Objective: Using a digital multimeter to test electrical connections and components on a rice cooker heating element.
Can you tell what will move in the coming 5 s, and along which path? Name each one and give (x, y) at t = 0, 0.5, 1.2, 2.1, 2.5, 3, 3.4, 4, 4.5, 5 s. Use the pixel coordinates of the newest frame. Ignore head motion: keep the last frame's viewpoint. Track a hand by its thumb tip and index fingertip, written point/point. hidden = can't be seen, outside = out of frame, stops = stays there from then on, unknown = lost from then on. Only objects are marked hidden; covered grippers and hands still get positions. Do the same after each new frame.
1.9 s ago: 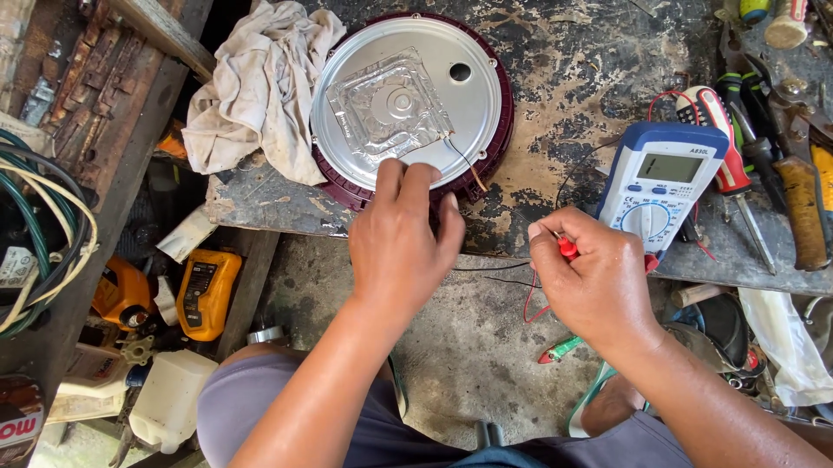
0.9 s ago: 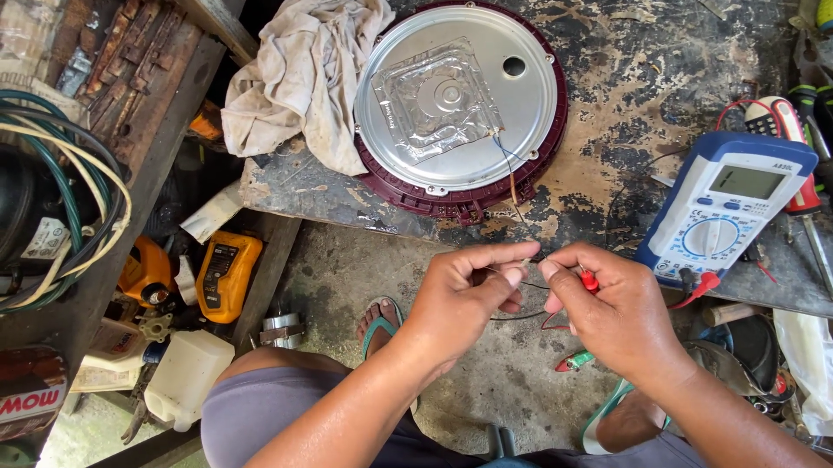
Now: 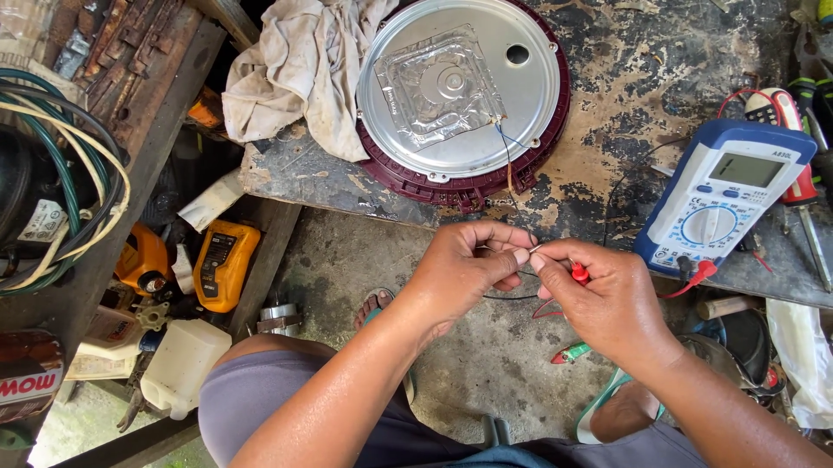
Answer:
red multimeter probe: (579, 273) (578, 275) (579, 270) (565, 265) (556, 267) (557, 249) (530, 182) (538, 168) stops
black multimeter test lead: (508, 298) (511, 298) (510, 297) (506, 292) (507, 292) (516, 290) stops
left hand: (526, 258)/(530, 244) (524, 255)/(527, 243) (522, 246)/(529, 239) (508, 246)/(518, 241) (510, 248)/(518, 246) (509, 248)/(515, 248) (502, 251)/(514, 249) (514, 258)/(519, 254) stops
right hand: (540, 264)/(525, 259) (540, 265)/(536, 251) (544, 258)/(534, 256) (543, 246)/(531, 240) (531, 249)/(525, 250) (536, 256)/(535, 269) (537, 186)/(533, 149) (539, 177)/(538, 143) (532, 175)/(545, 129) (531, 171)/(525, 150)

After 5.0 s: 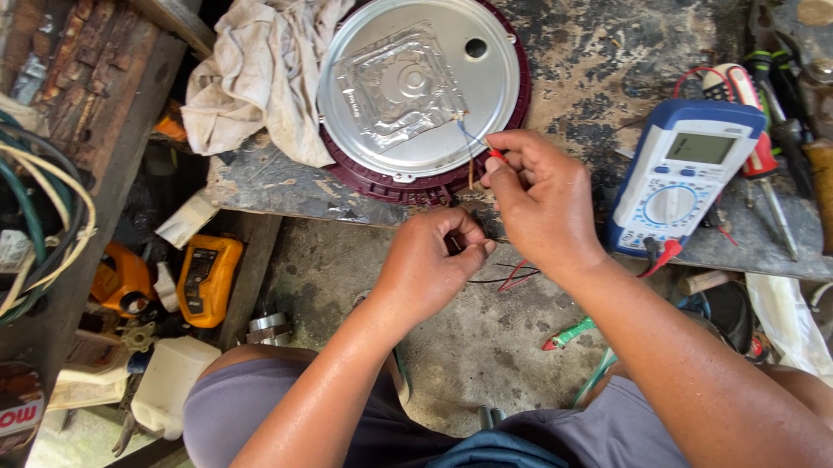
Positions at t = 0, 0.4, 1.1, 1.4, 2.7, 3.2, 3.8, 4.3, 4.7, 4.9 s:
red multimeter probe: (496, 155) (491, 159) (495, 157) (495, 157) (504, 149) (507, 205) (528, 215) (544, 224) (549, 229) (550, 230)
black multimeter test lead: (489, 279) (492, 278) (493, 278) (492, 277) (495, 277) (499, 273) (480, 266) stops
brown sleeved heater wire: (471, 175) (469, 178) (469, 178) (469, 178) (467, 179) (468, 176) (488, 170) stops
left hand: (484, 246)/(483, 246) (485, 247)/(486, 246) (486, 246)/(485, 246) (486, 246)/(484, 246) (485, 248)/(485, 248) (485, 247)/(484, 248) (475, 189)/(472, 182) (488, 148)/(491, 144) (483, 153)/(483, 132) (480, 151)/(482, 143)
right hand: (494, 162)/(486, 142) (492, 167)/(483, 140) (497, 159)/(479, 133) (496, 159)/(480, 133) (508, 155)/(492, 125) (485, 215)/(473, 216) (505, 221)/(501, 230) (519, 223)/(518, 237) (526, 227)/(520, 234) (528, 227)/(523, 232)

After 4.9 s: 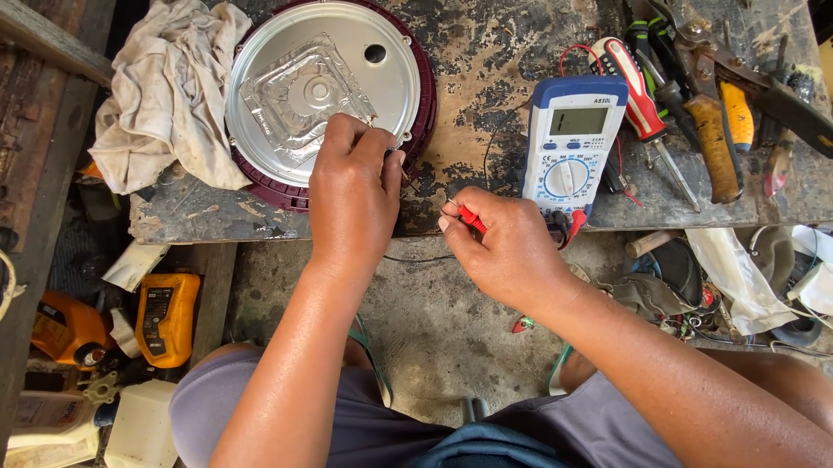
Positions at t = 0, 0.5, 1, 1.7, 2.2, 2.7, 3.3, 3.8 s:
red multimeter probe: (471, 218) (473, 215) (481, 212) (481, 216) (468, 215) (476, 222) (472, 237) (464, 229)
black multimeter test lead: (413, 260) (408, 258) (416, 258) (412, 256) (397, 256) stops
blue heater wire: hidden (381, 146) (374, 136) (367, 132) (356, 130) stops
left hand: (392, 153)/(390, 145) (361, 141)/(362, 144) (367, 149)/(375, 152) (356, 140)/(362, 141) (328, 134)/(332, 133) stops
right hand: (451, 219)/(447, 225) (457, 214)/(449, 220) (459, 213)/(449, 214) (460, 215)/(449, 193) (475, 224)/(454, 190) (481, 229)/(462, 199) (474, 244)/(462, 208) (461, 239)/(453, 206)

